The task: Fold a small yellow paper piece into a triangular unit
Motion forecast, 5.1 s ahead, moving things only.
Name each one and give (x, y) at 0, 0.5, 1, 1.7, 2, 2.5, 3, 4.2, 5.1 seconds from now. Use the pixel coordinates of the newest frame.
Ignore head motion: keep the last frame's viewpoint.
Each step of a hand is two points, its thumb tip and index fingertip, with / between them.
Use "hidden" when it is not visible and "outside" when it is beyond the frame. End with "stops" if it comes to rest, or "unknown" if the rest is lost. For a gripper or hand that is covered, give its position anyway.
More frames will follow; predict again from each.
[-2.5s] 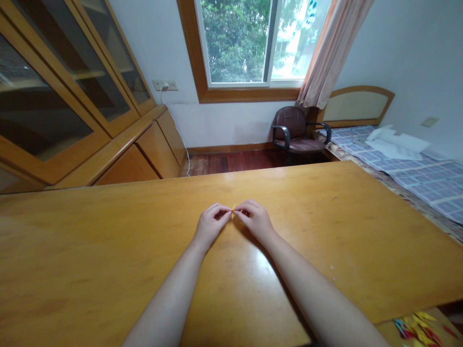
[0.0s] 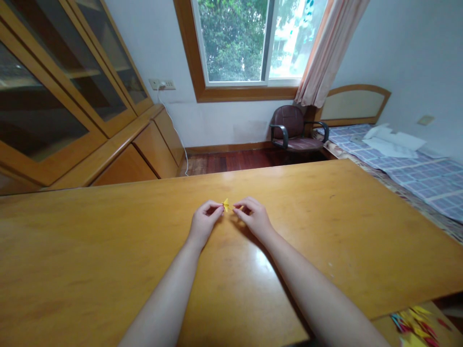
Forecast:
small yellow folded paper: (226, 205) (225, 205) (226, 204) (226, 203) (225, 206) (228, 209) (230, 211) (237, 202) (231, 208)

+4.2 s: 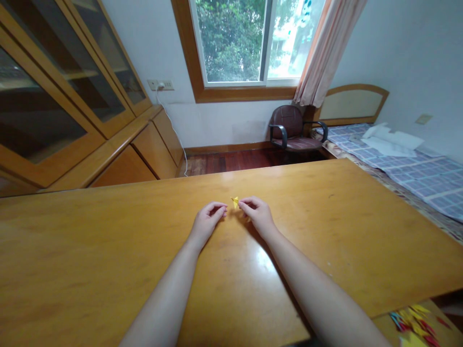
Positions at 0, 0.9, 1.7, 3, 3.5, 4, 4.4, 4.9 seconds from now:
small yellow folded paper: (236, 202) (230, 209) (229, 210) (239, 200) (235, 203) (231, 208) stops
left hand: (226, 208)/(227, 208) (226, 210)/(225, 211) (226, 211)/(224, 213) (226, 209)/(225, 211) (226, 209)/(226, 208) (225, 211)/(226, 202) (229, 217)/(229, 203) (230, 218)/(231, 203)
right hand: (239, 203)/(238, 205) (235, 210)/(234, 211) (234, 211)/(233, 213) (242, 200)/(242, 201) (239, 203)/(238, 206) (236, 209)/(234, 211) stops

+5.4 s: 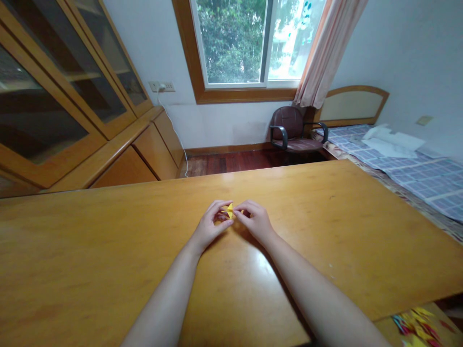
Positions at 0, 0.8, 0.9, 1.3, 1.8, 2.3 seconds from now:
left hand: (232, 220)/(232, 204) (233, 220)/(233, 205) (233, 220)/(233, 205) (228, 214)/(228, 210) (227, 212)/(226, 214) (227, 212)/(227, 214)

